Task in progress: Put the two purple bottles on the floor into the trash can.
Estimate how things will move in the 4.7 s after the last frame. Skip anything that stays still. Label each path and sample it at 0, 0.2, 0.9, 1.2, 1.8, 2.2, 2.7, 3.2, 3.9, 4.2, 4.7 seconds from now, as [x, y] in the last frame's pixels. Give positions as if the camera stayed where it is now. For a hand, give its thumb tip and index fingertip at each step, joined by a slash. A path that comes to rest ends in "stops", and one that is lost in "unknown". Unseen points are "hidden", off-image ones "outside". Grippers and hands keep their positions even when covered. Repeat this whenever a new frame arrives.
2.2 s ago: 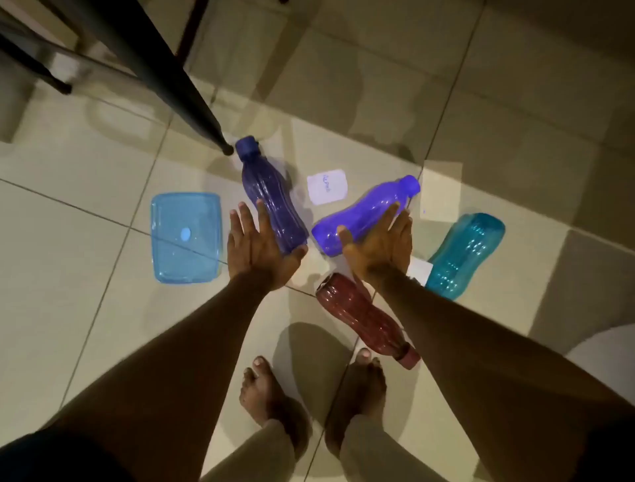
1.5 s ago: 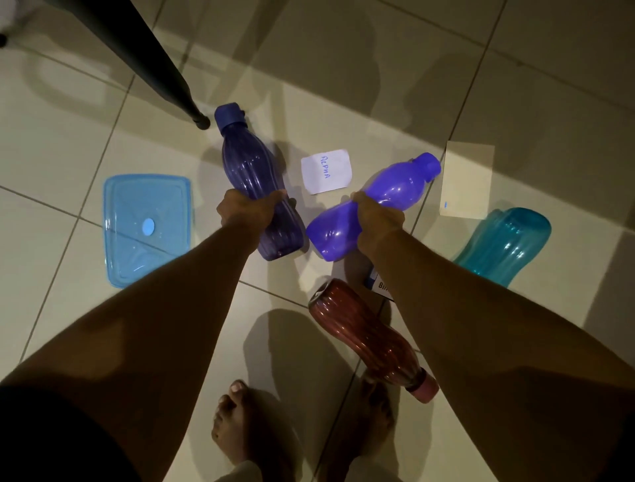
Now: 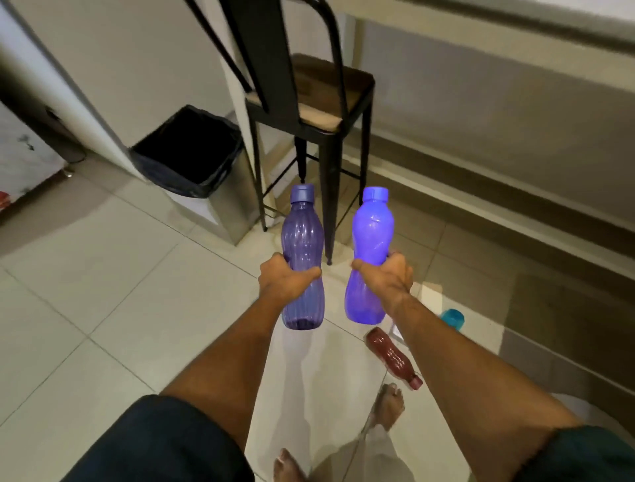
dark purple ribbed bottle: [303, 258] [241, 266] [108, 205] [90, 165] [92, 115] [131, 111] [176, 135] [199, 176] [205, 178] [205, 178] hidden
bright violet bottle: [370, 256] [315, 268] [182, 186] [157, 146] [142, 116] [167, 120] [198, 146] [212, 185] stops
left hand: [320, 267]/[292, 257] [259, 277]/[231, 269] [123, 208]/[99, 205] [104, 162]/[86, 168] [98, 114]/[90, 119] [135, 110]/[129, 115] [181, 132]/[174, 139] [200, 176]/[195, 178] [203, 176]/[197, 170] [197, 168]/[196, 158] [184, 135]/[185, 121]
right hand: [350, 260]/[375, 256] [292, 272]/[322, 266] [155, 181]/[188, 183] [135, 142]/[165, 147] [128, 109]/[151, 118] [155, 109]/[176, 126] [189, 134]/[206, 151] [207, 178]/[217, 191] [214, 177]/[222, 185] [204, 165]/[219, 171] [192, 133]/[214, 134]

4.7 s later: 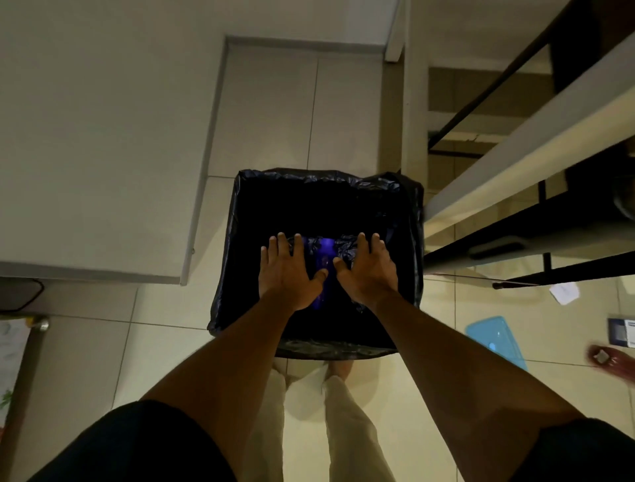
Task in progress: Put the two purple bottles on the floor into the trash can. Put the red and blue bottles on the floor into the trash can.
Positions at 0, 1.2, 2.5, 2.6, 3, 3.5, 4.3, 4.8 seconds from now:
red ribbed bottle: hidden [634, 372] [634, 372] [634, 372] [634, 372] [634, 372] [633, 371] outside
left hand: [324, 267]/[293, 228] outside/[531, 477] outside outside outside outside outside outside
right hand: [338, 257]/[367, 230] outside outside outside outside outside outside outside

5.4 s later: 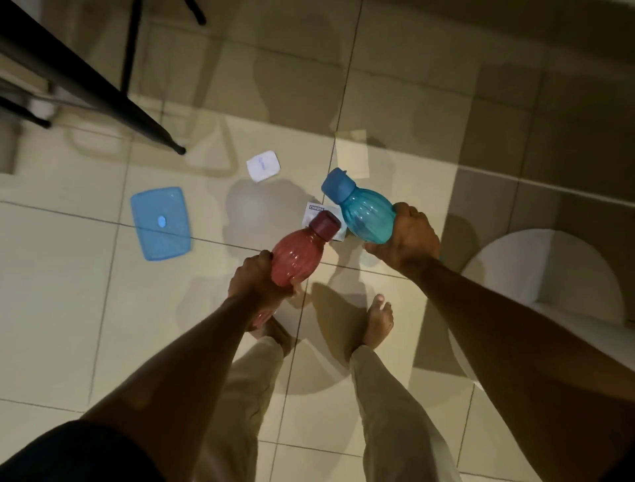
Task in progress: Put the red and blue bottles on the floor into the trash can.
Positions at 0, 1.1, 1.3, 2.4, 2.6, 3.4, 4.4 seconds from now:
red ribbed bottle: [288, 268] outside hidden hidden hidden hidden outside
blue ribbed bottle: [379, 221] [178, 385] outside hidden outside outside outside

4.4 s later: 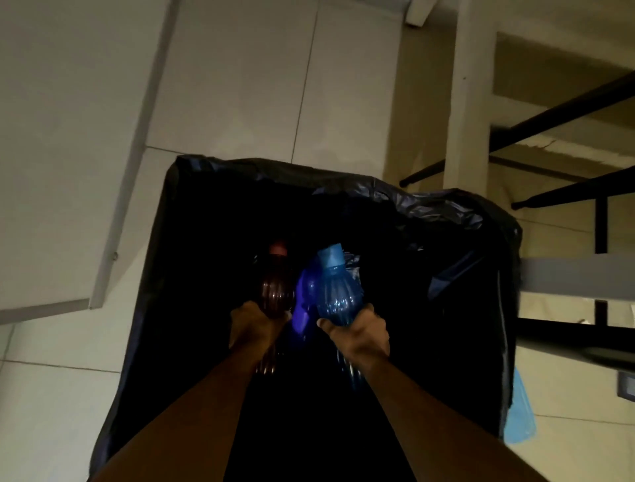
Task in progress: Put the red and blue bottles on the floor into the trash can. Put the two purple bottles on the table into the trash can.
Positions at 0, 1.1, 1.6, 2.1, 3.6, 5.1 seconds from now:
red ribbed bottle: [274, 308] [255, 275] stops
blue ribbed bottle: [343, 316] [345, 301] stops
left hand: [289, 308]/[262, 314] [315, 343]/[280, 303] [365, 390]/[307, 277] outside unknown
right hand: [318, 317]/[358, 308] [346, 311]/[397, 302] [399, 358]/[480, 325] outside unknown

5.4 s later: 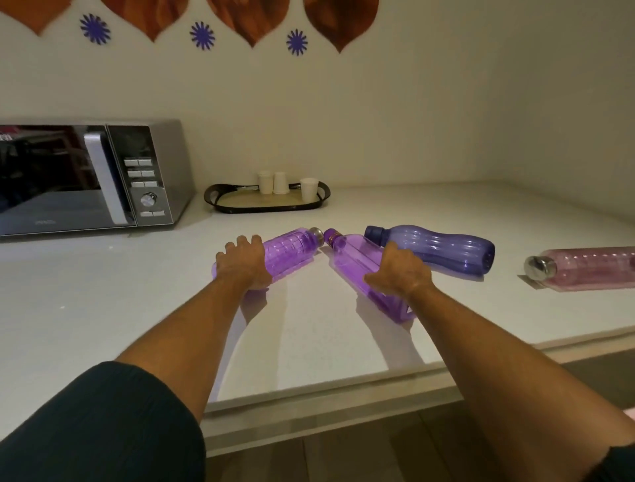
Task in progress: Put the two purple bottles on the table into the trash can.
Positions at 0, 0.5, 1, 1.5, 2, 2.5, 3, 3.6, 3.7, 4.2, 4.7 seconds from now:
purple textured bottle with silver cap: [273, 255] [236, 240] [31, 253] hidden hidden hidden hidden outside outside outside outside
purple faceted bottle with gold-striped cap: [369, 272] [343, 241] [205, 248] outside hidden hidden outside outside outside outside outside
left hand: [272, 284]/[258, 245] [248, 271]/[212, 248] [62, 312]/outside unknown
right hand: [369, 274]/[387, 258] [339, 250]/[366, 232] [182, 291]/[235, 246] outside unknown

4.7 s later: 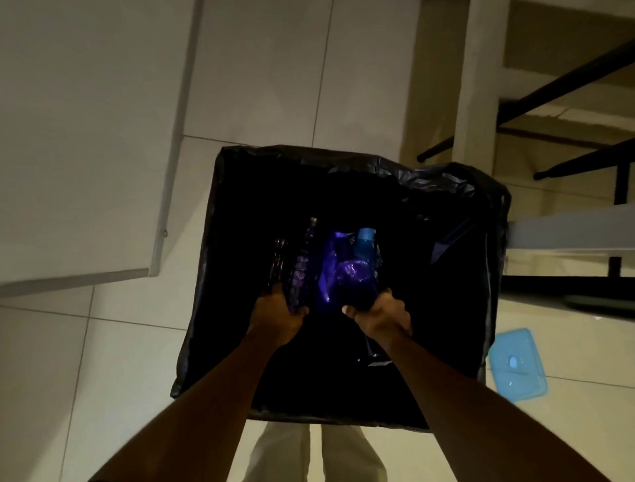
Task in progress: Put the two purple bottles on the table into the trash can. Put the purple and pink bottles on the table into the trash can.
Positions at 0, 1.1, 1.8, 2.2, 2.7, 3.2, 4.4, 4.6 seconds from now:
purple textured bottle with silver cap: [302, 273] [336, 291] hidden hidden hidden hidden hidden hidden
purple faceted bottle with gold-striped cap: [359, 293] [347, 301] [347, 301] hidden hidden hidden hidden hidden
left hand: [307, 307]/[282, 286] [354, 323]/[321, 235] outside unknown
right hand: [345, 304]/[377, 297] [381, 303]/[445, 253] unknown

